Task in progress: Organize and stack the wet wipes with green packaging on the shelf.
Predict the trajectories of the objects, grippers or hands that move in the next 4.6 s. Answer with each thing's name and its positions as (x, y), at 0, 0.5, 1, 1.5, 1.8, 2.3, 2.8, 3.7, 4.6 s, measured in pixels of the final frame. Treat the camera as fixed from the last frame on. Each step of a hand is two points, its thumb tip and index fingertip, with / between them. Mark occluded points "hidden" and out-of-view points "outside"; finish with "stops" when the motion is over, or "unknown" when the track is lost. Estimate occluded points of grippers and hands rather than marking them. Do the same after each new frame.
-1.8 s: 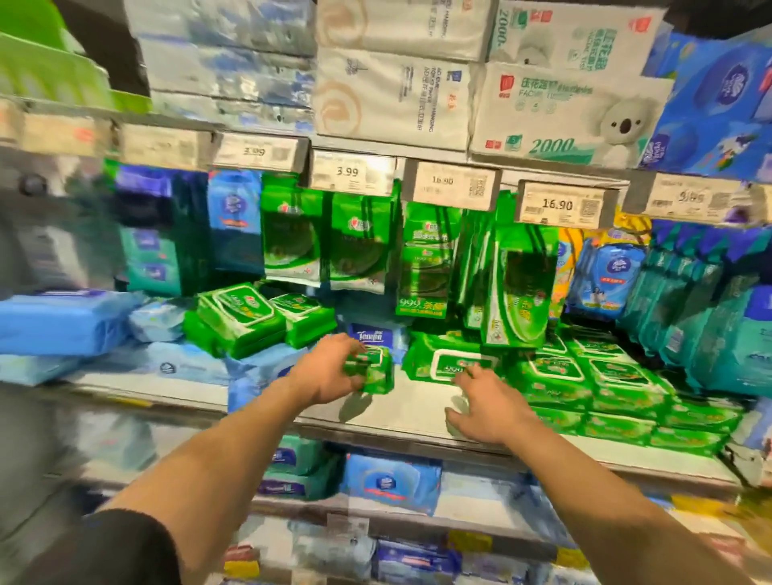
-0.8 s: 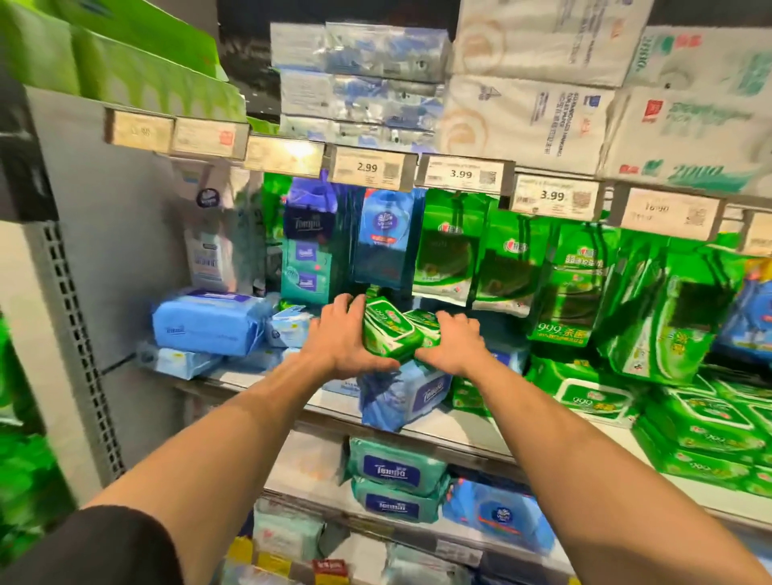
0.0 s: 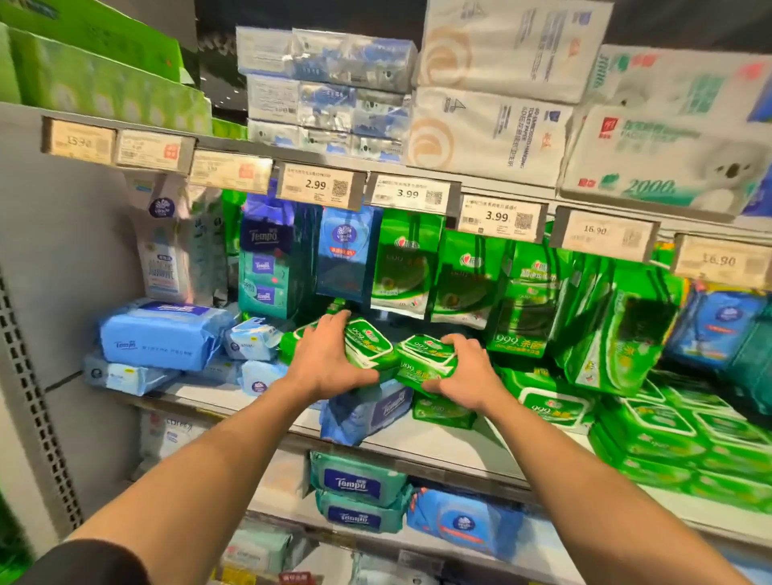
green wet wipes pack with white-rimmed lid: (364, 347) (467, 390) (498, 411) (490, 419) (487, 418) (471, 422) (472, 422) (465, 420) (558, 412)
green wet wipes pack with white-rimmed lid: (428, 363) (536, 426) (547, 443) (558, 454) (555, 457) (552, 453) (570, 442) (583, 448) (583, 448)
left hand: (380, 374)/(347, 312) (473, 419)/(440, 349) (502, 444)/(474, 372) (490, 457)/(469, 379) (484, 456)/(467, 378) (466, 460)/(460, 379) (459, 455)/(462, 379) (455, 460)/(443, 382) (457, 433)/(452, 386)
right hand: (420, 388)/(442, 342) (538, 452)/(555, 398) (546, 466)/(552, 411) (563, 411)/(576, 420) (590, 474)/(529, 411) (548, 479)/(529, 411) (578, 464)/(546, 404) (452, 404)/(477, 376) (567, 434)/(545, 364)

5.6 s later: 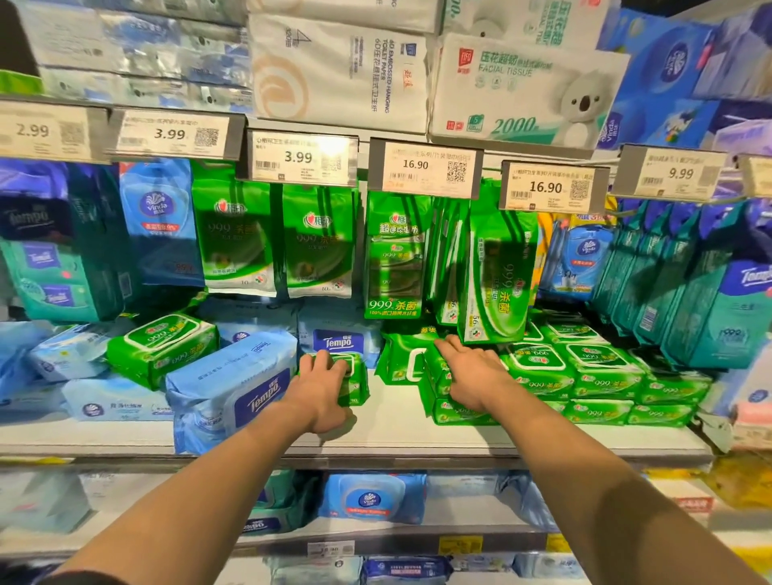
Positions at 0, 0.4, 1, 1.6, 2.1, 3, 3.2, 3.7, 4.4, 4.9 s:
green wet wipes pack with white-rimmed lid: (341, 379) (341, 379) (341, 379) (329, 378) (364, 405) (395, 419) (395, 421) (390, 418) (387, 418) (383, 416)
blue Tempo wet wipes pack: (232, 388) (232, 388) (232, 388) (248, 384) (251, 381) (331, 368) (338, 364) (334, 361) (334, 359) (319, 356)
left hand: (353, 409)/(346, 363) (344, 412)/(339, 365) (282, 376)/(285, 342) (266, 396)/(245, 349) (268, 398)/(243, 348) (332, 392)/(350, 329) (336, 387)/(360, 328) (331, 371)/(355, 325) (336, 366)/(324, 338) (293, 384)/(292, 350)
right hand: (463, 383)/(437, 336) (456, 389)/(444, 343) (362, 398)/(357, 343) (321, 408)/(326, 347) (358, 431)/(357, 376) (411, 436)/(388, 381) (406, 440)/(388, 381) (399, 446)/(384, 383) (397, 437)/(384, 386) (336, 427)/(361, 373)

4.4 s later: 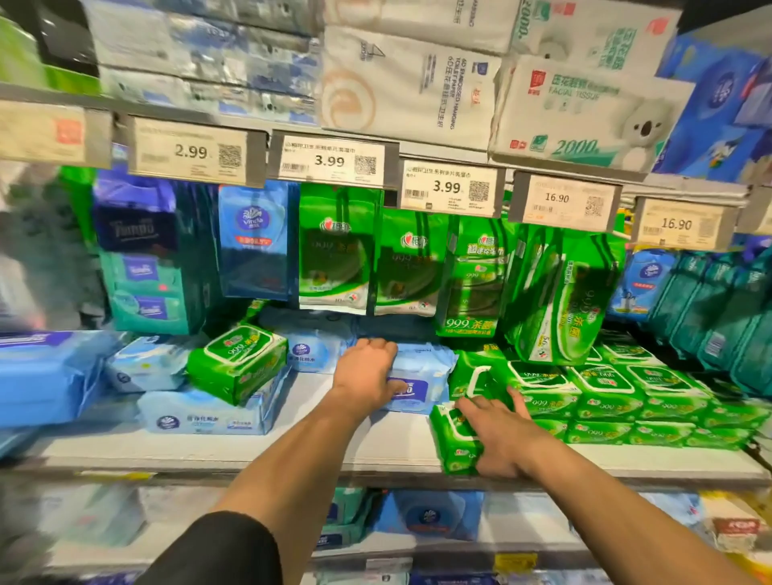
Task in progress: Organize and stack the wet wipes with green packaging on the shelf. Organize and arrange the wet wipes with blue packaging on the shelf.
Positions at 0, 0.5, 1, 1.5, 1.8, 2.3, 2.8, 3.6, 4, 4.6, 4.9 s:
green wet wipes pack with white-rimmed lid: (238, 361) (238, 361) (238, 361) (228, 367) (272, 393) (378, 437) (369, 433) stops
pale blue Vinda wet wipes pack: (211, 410) (211, 410) (211, 410) (211, 410) (211, 410) (211, 410) (211, 410) (216, 404) (284, 405) (273, 383) (291, 371)
small light blue Vinda wipes pack: (151, 363) (151, 363) (151, 363) (151, 363) (159, 368) (169, 362) (167, 364) (165, 356) (166, 359) (177, 366) (184, 380)
left hand: (407, 383)/(391, 353) (369, 400)/(365, 366) (253, 403)/(259, 371) (125, 398)/(128, 364) (148, 393)/(139, 357) (187, 386)/(154, 349) (168, 386)/(145, 358) (173, 367)/(148, 360) (176, 365)/(154, 355) (177, 378)/(165, 360) (175, 397)/(177, 370)
right hand: (478, 458)/(456, 404) (421, 447)/(433, 391) (290, 398)/(288, 329) (241, 379)/(219, 331) (276, 412)/(288, 365) (386, 462)/(392, 412) (270, 414)/(284, 355) (227, 428)/(250, 353) (284, 428)/(311, 361) (280, 412)/(267, 346) (295, 425)/(290, 354)

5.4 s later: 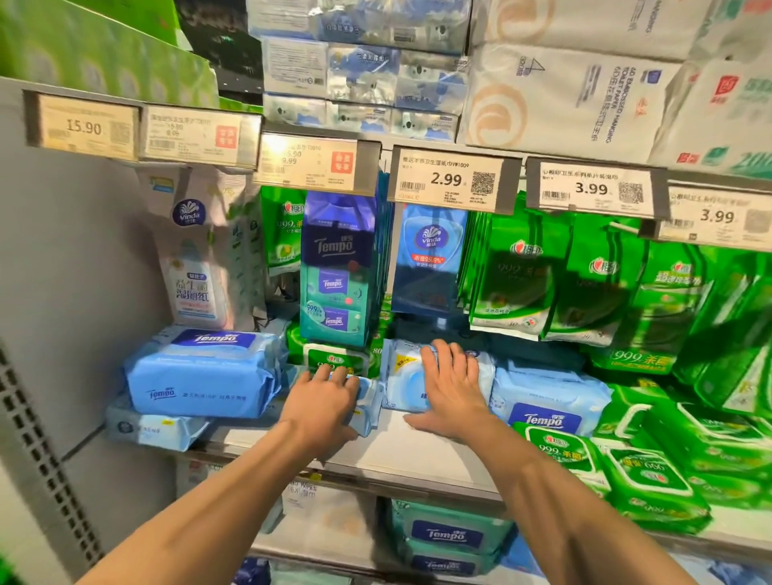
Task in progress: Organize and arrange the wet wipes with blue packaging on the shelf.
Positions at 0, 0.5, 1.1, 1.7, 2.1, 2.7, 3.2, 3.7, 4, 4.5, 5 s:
green wet wipes pack with white-rimmed lid: (651, 487) (651, 487) (651, 487) (651, 487) (651, 487) (630, 479) (502, 462) (487, 414) (411, 415) (417, 417) (449, 428)
green wet wipes pack with white-rimmed lid: (564, 460) (564, 460) (564, 460) (519, 471) (410, 448) stops
blue Tempo wet wipes pack: (206, 372) (206, 372) (206, 372) (206, 372) (206, 372) (205, 371) (204, 372) (218, 374) (218, 379) (228, 379) (334, 428)
left hand: (357, 426)/(350, 382) (354, 426)/(349, 378) (334, 428)/(333, 388) (350, 447)/(344, 399) (320, 439)/(312, 398) (292, 405)/(241, 348) (286, 413)/(268, 344) (227, 414)/(252, 323) (231, 428)/(257, 337) (254, 433)/(270, 351) (392, 497)/(376, 401)
right hand: (409, 410)/(425, 345) (419, 401)/(421, 345) (479, 433)/(487, 385) (479, 458)/(514, 425) (391, 449)/(424, 411) (572, 481)/(642, 459) (492, 496)/(503, 420) (475, 457)/(489, 377) (405, 447)/(421, 376) (415, 457)/(439, 368) (494, 531)/(501, 359)

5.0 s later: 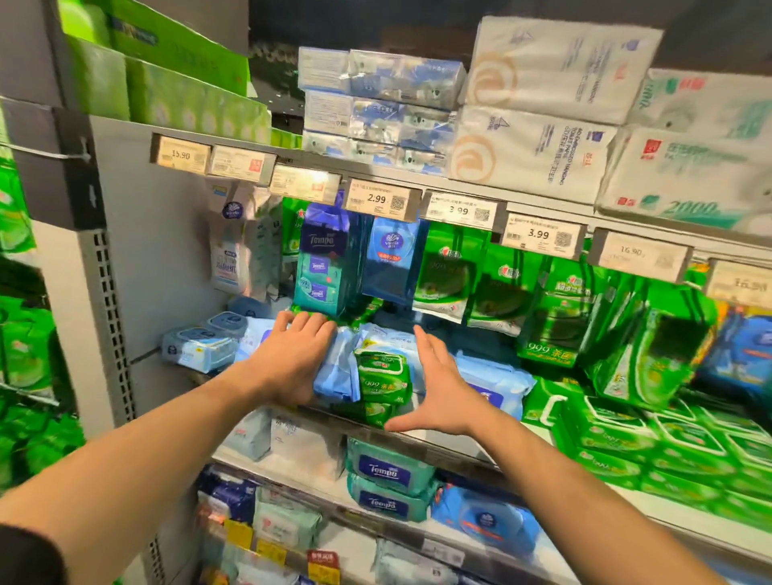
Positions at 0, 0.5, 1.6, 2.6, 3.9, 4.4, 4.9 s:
green wet wipes pack with white-rimmed lid: (384, 376) (384, 376) (384, 376) (384, 376) (414, 375) (414, 359) (479, 383)
blue Tempo wet wipes pack: (299, 358) (422, 388) (494, 422) (459, 402) (477, 406) (461, 403) (450, 400)
left hand: (325, 401)/(327, 341) (429, 438)/(441, 368) (441, 381)/(434, 339) (325, 354)/(317, 351) (402, 394)/(418, 348) (402, 375)/(420, 331) (468, 402)/(485, 350)
right hand: (383, 425)/(416, 325) (433, 441)/(463, 349) (498, 456)/(513, 392) (463, 435)/(482, 382) (491, 448)/(518, 382) (473, 425)/(492, 381) (498, 435)/(532, 367)

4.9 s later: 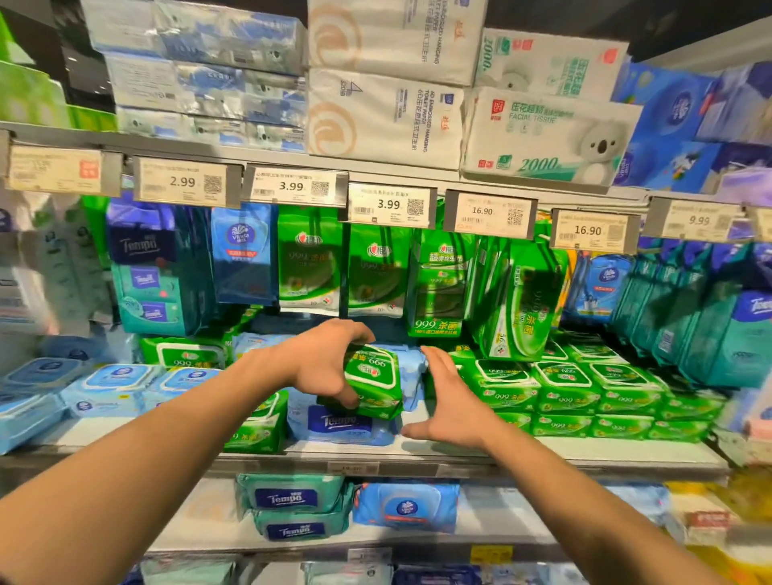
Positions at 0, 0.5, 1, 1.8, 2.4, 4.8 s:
green wet wipes pack with white-rimmed lid: (368, 379) (430, 400) (433, 423) (434, 415) stops
green wet wipes pack with white-rimmed lid: (256, 423) (256, 423) (256, 423) (246, 419) (244, 420) (240, 415)
left hand: (358, 403)/(371, 340) (412, 410)/(407, 340) (305, 410)/(300, 360) (271, 440)/(275, 374) (254, 441)/(271, 379) (236, 442)/(255, 398)
right hand: (396, 429)/(422, 346) (429, 440)/(434, 361) (453, 447)/(436, 384) (414, 435)/(412, 392) (415, 428)/(422, 396) (439, 411)/(439, 379)

